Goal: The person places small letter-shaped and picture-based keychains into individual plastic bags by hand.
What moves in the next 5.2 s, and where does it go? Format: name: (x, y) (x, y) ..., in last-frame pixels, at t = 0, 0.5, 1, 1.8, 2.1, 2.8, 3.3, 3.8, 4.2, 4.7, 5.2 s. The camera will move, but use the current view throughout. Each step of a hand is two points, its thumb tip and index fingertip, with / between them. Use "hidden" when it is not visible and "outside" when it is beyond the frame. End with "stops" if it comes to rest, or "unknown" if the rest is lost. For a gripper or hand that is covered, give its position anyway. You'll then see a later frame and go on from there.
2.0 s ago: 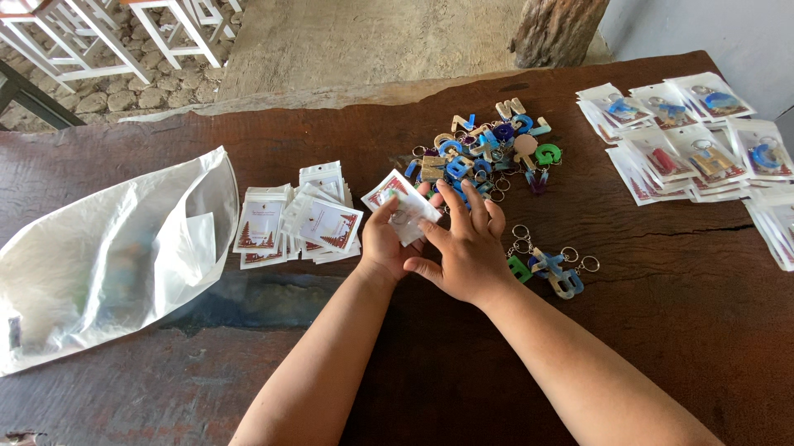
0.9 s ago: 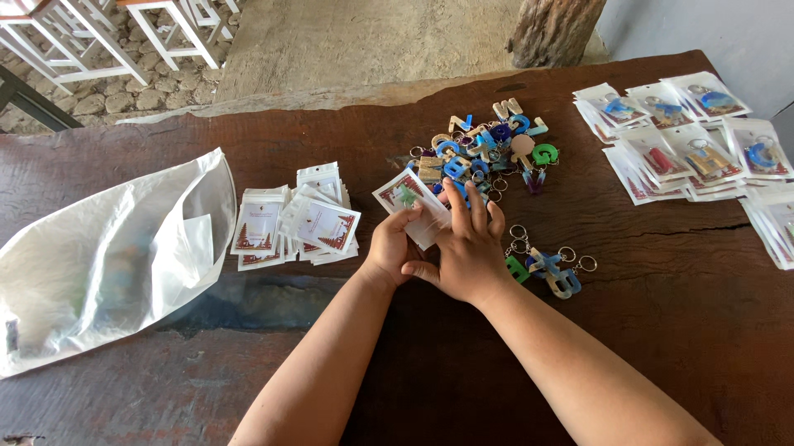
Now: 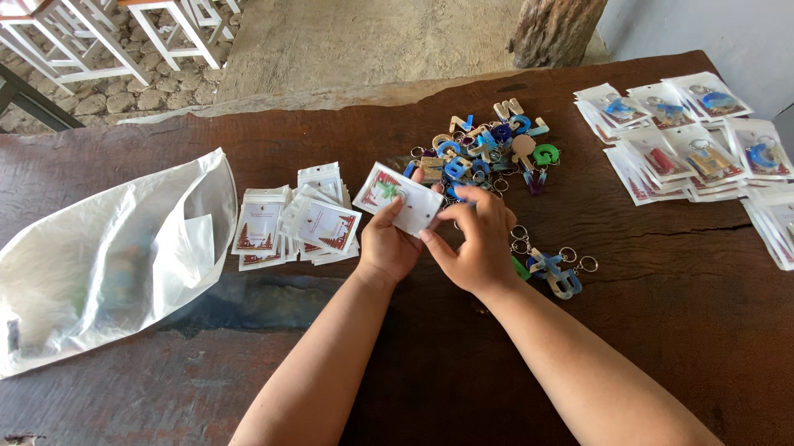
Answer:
small printed bag with green keychain: (398, 199) (421, 192) (453, 202) (441, 234) (438, 236) (441, 238) (449, 234) (449, 234) (442, 233) (445, 234) (427, 222)
left hand: (406, 202)/(420, 179) (432, 202)/(420, 194) (414, 203)/(429, 205) (447, 215)/(440, 221) (447, 216)/(438, 220) (443, 216)/(437, 217) (440, 211)/(434, 218) (447, 215)/(440, 221) (442, 215)/(429, 225) (428, 201)/(428, 223) (396, 194)/(411, 208)
right hand: (422, 235)/(442, 220) (440, 217)/(453, 225) (485, 195)/(486, 195) (452, 212)/(452, 213) (451, 216)/(452, 223) (446, 218)/(448, 225) (456, 211)/(459, 222) (447, 212)/(450, 222) (453, 209)/(455, 227) (459, 205)/(462, 226) (452, 211)/(455, 236)

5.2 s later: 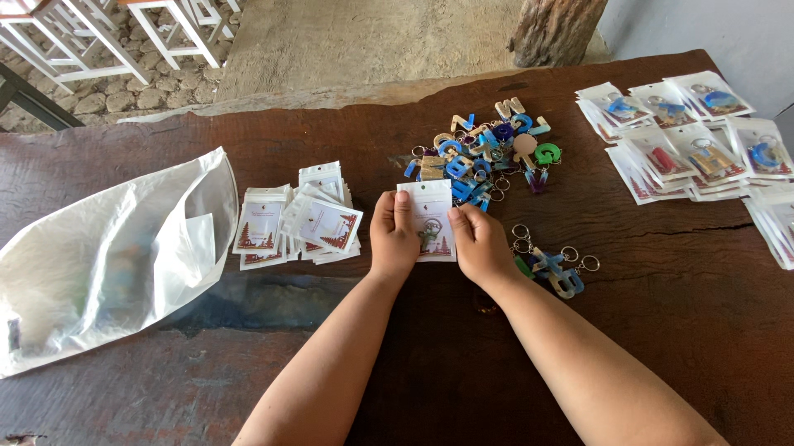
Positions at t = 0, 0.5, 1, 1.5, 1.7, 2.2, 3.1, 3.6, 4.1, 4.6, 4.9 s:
small printed bag with green keychain: (427, 221) (418, 216) (448, 194) (443, 198) (427, 212) (442, 228) (444, 226) (447, 207) (489, 193) (749, 227) (752, 232)
left hand: (396, 193)/(411, 206) (387, 193)/(402, 210) (430, 205)/(440, 230) (426, 206)/(447, 239) (401, 198)/(425, 204) (421, 204)/(424, 228) (439, 209)/(433, 221) (443, 211)/(446, 215) (466, 239)/(473, 219) (473, 250)/(482, 235) (476, 252)/(484, 239)
right hand: (452, 210)/(455, 234) (441, 219)/(448, 240) (467, 201)/(469, 225) (469, 204)/(467, 228) (450, 215)/(457, 233) (465, 203)/(459, 213) (459, 206)/(452, 208) (456, 206)/(473, 210) (481, 232)/(503, 204) (712, 249)/(745, 239) (718, 255)/(748, 249)

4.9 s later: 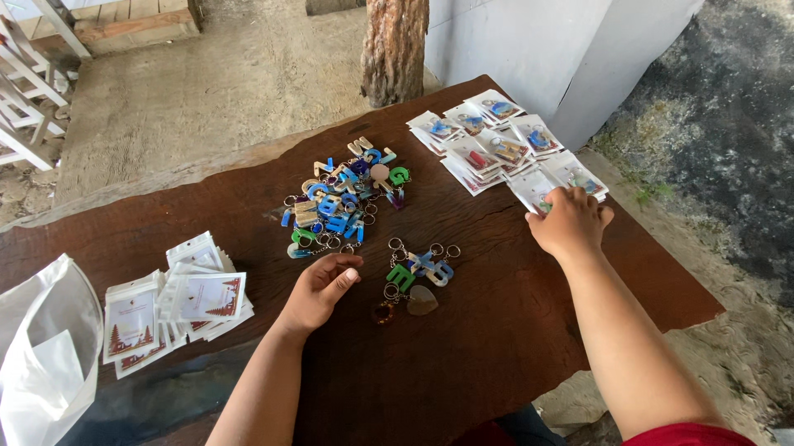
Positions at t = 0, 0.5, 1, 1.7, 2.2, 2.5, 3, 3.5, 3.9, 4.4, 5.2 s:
small empty printed bag: (206, 297) (206, 297) (206, 297) (206, 297) (206, 297) (206, 297) (206, 297) (212, 294) (274, 254) (209, 248) (300, 254)
small empty printed bag: hidden hidden hidden hidden hidden hidden hidden hidden (275, 273) (227, 261) (185, 287)
left hand: (355, 270)/(361, 258) (360, 272)/(364, 261) (362, 278)/(362, 267) (361, 276)/(363, 267) (361, 277)/(363, 266) (354, 270)/(358, 258) (208, 276)/(193, 273) (208, 286)/(161, 286) (282, 255)/(242, 228) (202, 244)/(184, 240) (295, 255)/(288, 246)
right hand: (530, 216)/(546, 206) (536, 211)/(542, 207) (516, 165)/(512, 148) (504, 171)/(514, 156) (501, 171)/(510, 151) (426, 200)/(427, 196) (328, 279)/(329, 275) (329, 283)/(328, 277) (331, 239)/(333, 220) (326, 251)/(327, 235) (340, 237)/(334, 213)

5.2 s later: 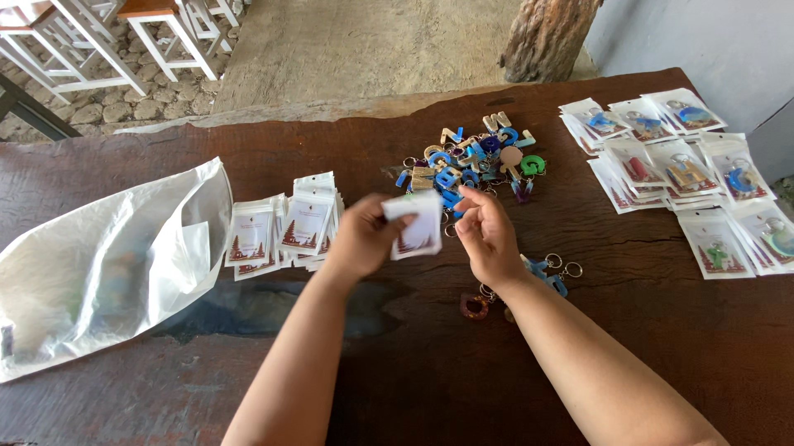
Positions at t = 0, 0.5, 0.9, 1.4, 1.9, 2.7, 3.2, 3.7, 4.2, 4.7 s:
small empty printed bag: (413, 224) (423, 227) (454, 217) (456, 215) (454, 213) (437, 201) (399, 221) (395, 226) (382, 221) (397, 228)
left hand: (408, 224)/(403, 213) (429, 221)/(417, 197) (438, 233)/(442, 224) (435, 233)/(440, 227) (435, 230)/(431, 231) (413, 210)/(442, 212) (362, 202)/(425, 200) (358, 200)/(391, 188) (347, 197)/(376, 186) (379, 200)/(377, 184)
right hand: (459, 221)/(459, 193) (445, 224)/(446, 222) (445, 219)/(452, 228) (439, 228)/(448, 234) (445, 229)/(446, 234) (445, 227)/(440, 233) (414, 245)/(418, 255) (407, 240)/(420, 254) (393, 282)/(396, 241) (393, 293)/(403, 224)

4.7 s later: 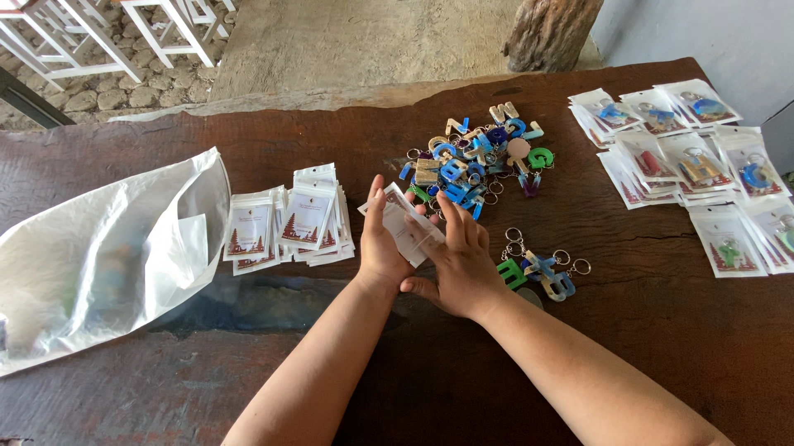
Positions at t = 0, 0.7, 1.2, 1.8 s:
small empty printed bag: (402, 223) (399, 222) (386, 219) (389, 218)
left hand: (383, 193)/(381, 176) (374, 189)/(412, 194) (354, 181)/(388, 184) (358, 185)/(383, 181)
right hand: (397, 289)/(408, 218) (398, 291)/(404, 230) (480, 207)/(487, 201) (464, 224)/(479, 210)

